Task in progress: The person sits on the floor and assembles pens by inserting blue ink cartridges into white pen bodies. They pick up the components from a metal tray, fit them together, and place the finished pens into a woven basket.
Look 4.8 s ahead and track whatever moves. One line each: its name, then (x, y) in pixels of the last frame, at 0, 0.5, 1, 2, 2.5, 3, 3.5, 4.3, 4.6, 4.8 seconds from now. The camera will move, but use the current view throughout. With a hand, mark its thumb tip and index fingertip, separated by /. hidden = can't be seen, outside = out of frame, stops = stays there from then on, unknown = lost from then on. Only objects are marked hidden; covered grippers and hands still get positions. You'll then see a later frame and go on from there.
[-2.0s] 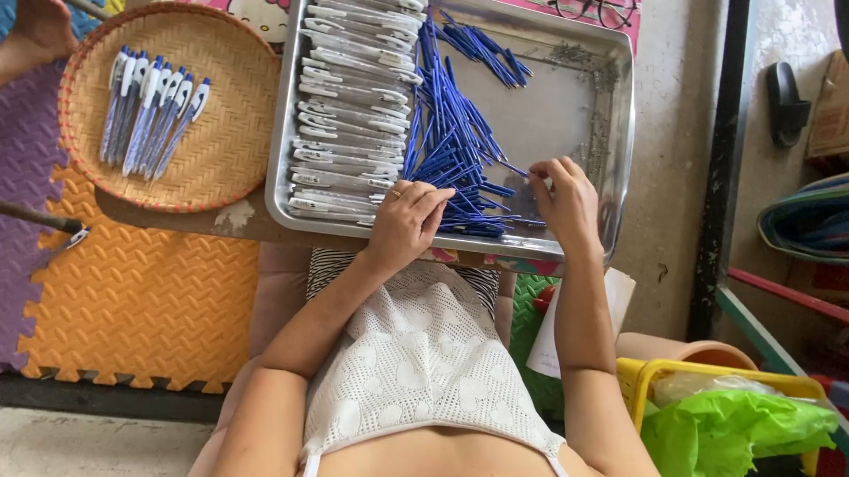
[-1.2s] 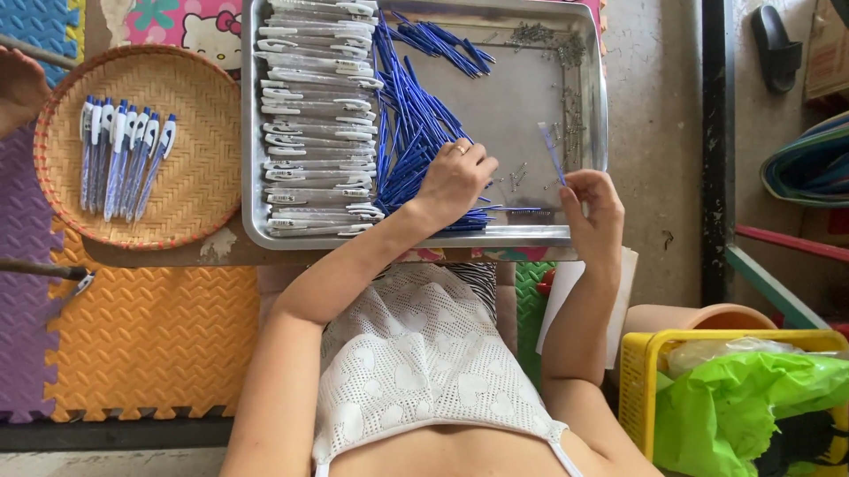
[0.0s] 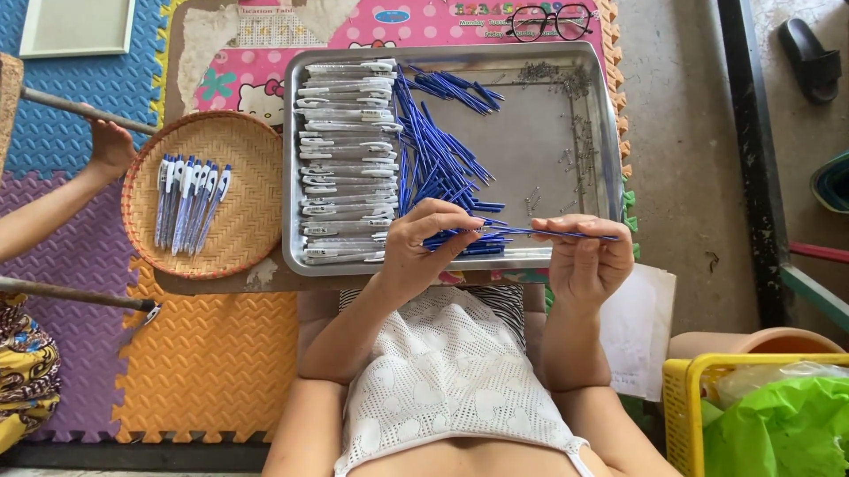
thin blue ink cartridge: (560, 235) (541, 235) (500, 248) (436, 268) (439, 270) (433, 266) (481, 282) (537, 196) stops
left hand: (475, 235)/(479, 222) (479, 243)/(483, 236) (456, 251)/(460, 244) (454, 269)/(458, 259) (452, 272)/(457, 261) (439, 271)/(442, 260) (458, 293)/(459, 275) (377, 172)/(384, 168) stops
right hand: (594, 240)/(587, 230) (569, 237)/(559, 232) (546, 271)/(515, 275) unknown

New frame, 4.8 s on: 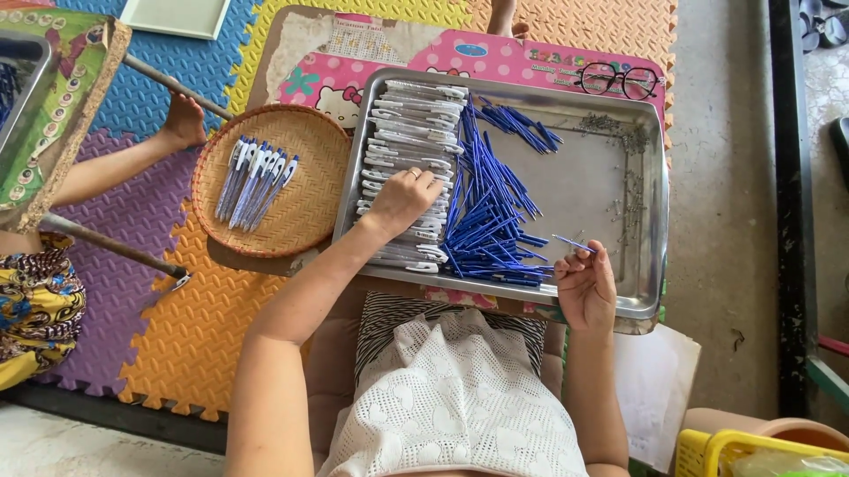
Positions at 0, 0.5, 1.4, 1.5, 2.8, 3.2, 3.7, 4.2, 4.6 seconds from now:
thin blue ink cartridge: (578, 245) (578, 247) (526, 244) (524, 244) hidden hidden hidden hidden hidden
white and clear pen body: hidden (404, 159) (437, 237) (441, 239) (457, 370) (444, 343) (352, 355) (342, 355) (381, 336)
left hand: (431, 187)/(431, 191) (409, 165)/(427, 141) (452, 244)/(465, 235) (451, 243)/(467, 236) (460, 382)/(479, 376) (451, 354)/(467, 346) (359, 387)/(363, 374) (344, 382)/(344, 368) (390, 372)/(397, 354)
right hand: (603, 256)/(594, 239) (602, 257)/(594, 241) (562, 252)/(547, 239) (568, 254)/(552, 241) (491, 340)/(485, 332) (512, 356)/(508, 352) (560, 397)/(556, 396) (587, 409)/(591, 407) (550, 395)/(527, 366)

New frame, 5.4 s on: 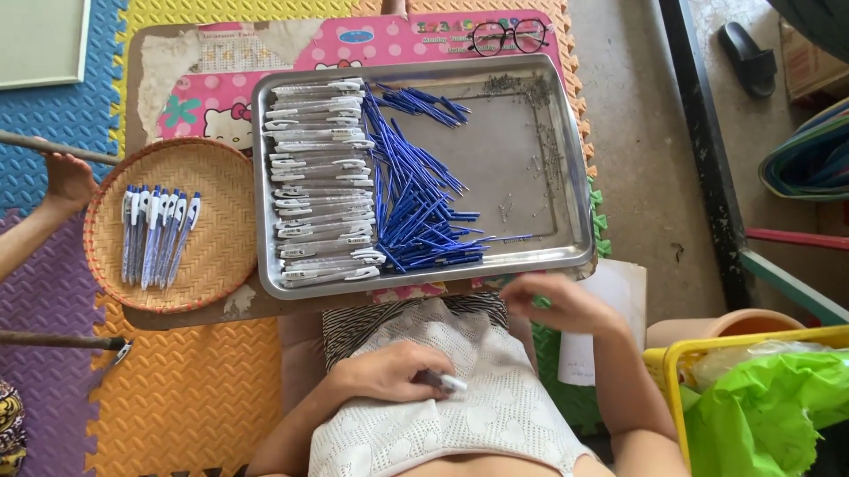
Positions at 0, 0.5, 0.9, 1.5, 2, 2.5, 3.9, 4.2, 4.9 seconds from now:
white and clear pen body: (435, 379) (387, 341) (356, 269) (369, 258) (399, 247) (378, 245) (423, 260) (420, 260) (429, 259)
short blue pen plunger: hidden hidden (472, 213) (481, 207) (442, 232) (425, 232) (441, 224) (435, 229) (445, 233)
left hand: (445, 394)/(451, 382) (401, 354)/(409, 352) (345, 258)/(362, 232) (363, 244)/(381, 221) (421, 259)/(420, 248) (408, 254)/(406, 246) (430, 287)/(446, 263) (427, 290)/(443, 275) (428, 283)/(441, 259)
right hand: (514, 311)/(501, 300) (489, 240)/(481, 228) (473, 224)/(464, 209) (468, 227)/(468, 210) (433, 243)/(424, 233) (431, 237)/(417, 226) (435, 237)/(420, 216) (433, 247)/(415, 221) (414, 274)/(423, 209)

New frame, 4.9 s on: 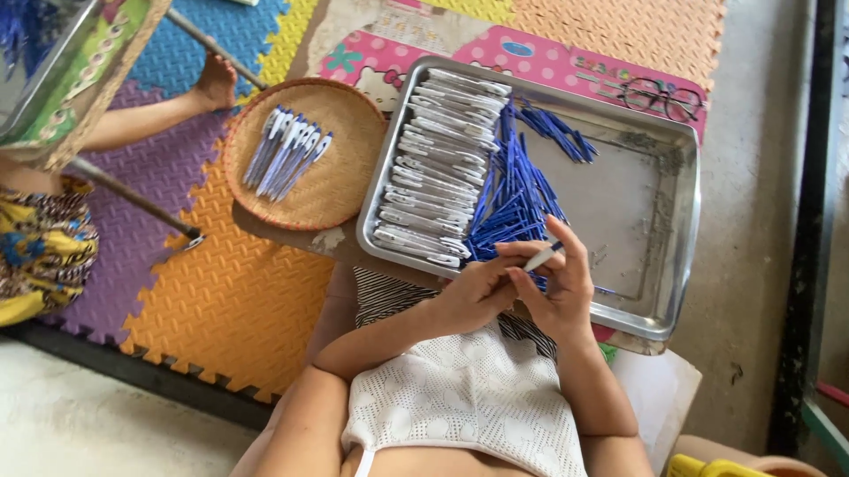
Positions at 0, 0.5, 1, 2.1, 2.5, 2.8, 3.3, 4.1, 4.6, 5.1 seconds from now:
white and clear pen body: (531, 264) (515, 295) (524, 290) (311, 168) stops
short blue pen plunger: (556, 246) (545, 287) (553, 276) (338, 136) stops
thin blue ink cartridge: hidden hidden hidden hidden hidden hidden hidden (625, 272) (653, 272) (654, 286)
left hand: (525, 284)/(546, 268) (510, 306)/(528, 295) (515, 307)/(532, 300) (417, 166)/(424, 147) (523, 177)/(526, 182) (531, 176)/(531, 185) (527, 186)/(525, 195) (507, 221)/(511, 216) (499, 254)/(503, 250) (491, 213)/(495, 204)
right hand: (512, 271)/(553, 215) (550, 283)/(518, 281) (506, 296)/(517, 265) (600, 270)/(616, 248) (595, 273)/(596, 256) (591, 272)/(590, 256) (587, 266)/(587, 253) (629, 269)/(631, 263) (631, 271)/(638, 265) (636, 279)/(644, 278)

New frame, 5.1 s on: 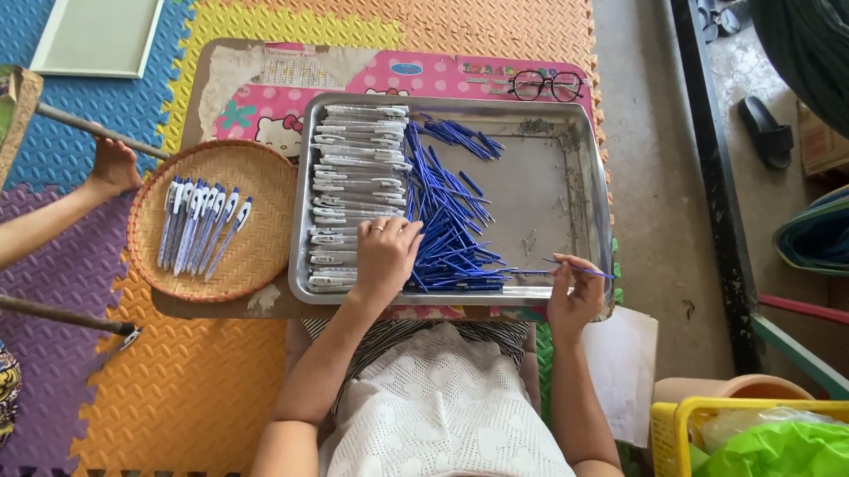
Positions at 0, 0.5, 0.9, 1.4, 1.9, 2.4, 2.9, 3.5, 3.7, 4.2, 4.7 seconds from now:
thin blue ink cartridge: (581, 269) (580, 280) (585, 278) (631, 286) (627, 283) (624, 280) (612, 271) (553, 283) (549, 285) (549, 285) (527, 294)
left hand: (420, 239)/(421, 230) (456, 247)/(448, 234) (463, 261)/(460, 252) (541, 277)/(546, 280) (544, 277)/(553, 272) (544, 281)/(555, 276) (551, 269)/(552, 256) (506, 290)/(509, 284) (503, 294)/(505, 285) (496, 297)/(500, 285) (498, 303)/(502, 288)
right hand: (565, 267)/(570, 264) (565, 270)/(571, 268) (573, 272)/(579, 269) (618, 281)/(632, 275) (616, 278)/(627, 272) (610, 277)/(622, 272) (601, 274)/(609, 264) (539, 286)/(538, 278) (541, 285)/(538, 277) (538, 287)/(532, 277) (538, 289)/(518, 287)

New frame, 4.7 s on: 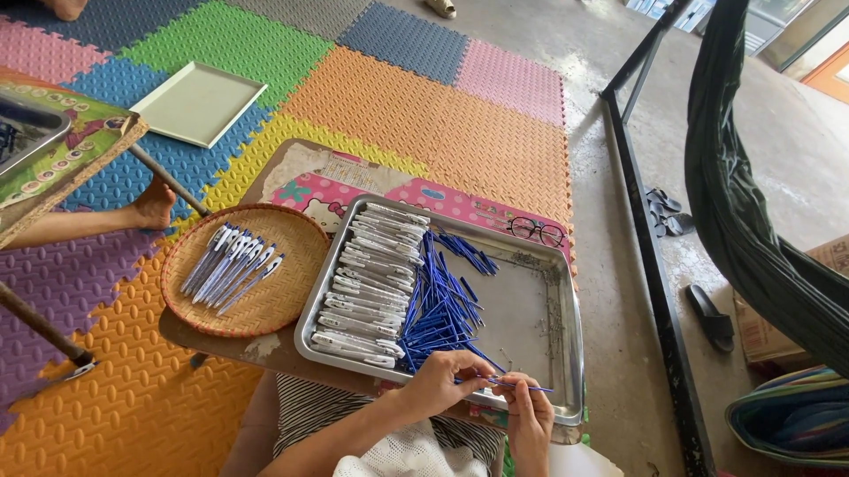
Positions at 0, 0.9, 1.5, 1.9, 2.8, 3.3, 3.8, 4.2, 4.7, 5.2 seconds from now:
thin blue ink cartridge: (513, 384) (542, 385) (542, 388) (545, 355) hidden hidden hidden hidden hidden hidden
white and clear pen body: hidden hidden (391, 245) (443, 290) (417, 372) (402, 357) (404, 358) (403, 357) (420, 334) (442, 346)
short blue pen plunger: (468, 289) (468, 289) (468, 289) (468, 289) (468, 289) (468, 289) (467, 293) (475, 294) (467, 327) (490, 321)
left hand: (489, 385)/(494, 372) (431, 291)/(447, 292) (394, 250)/(396, 251) (452, 292)/(464, 287) (415, 385)/(430, 364) (403, 362)/(417, 351) (405, 363)/(418, 352) (402, 362)/(417, 349) (441, 345)/(441, 333) (453, 355)/(467, 343)
right hand: (522, 384)/(505, 380) (548, 385)/(535, 378) (546, 389)/(533, 382) (544, 355)/(531, 348) (438, 359)/(454, 329) (491, 343)/(485, 327) (472, 297)/(469, 287) (474, 304)/(471, 287) (472, 336)/(465, 324) (503, 317)/(487, 310)

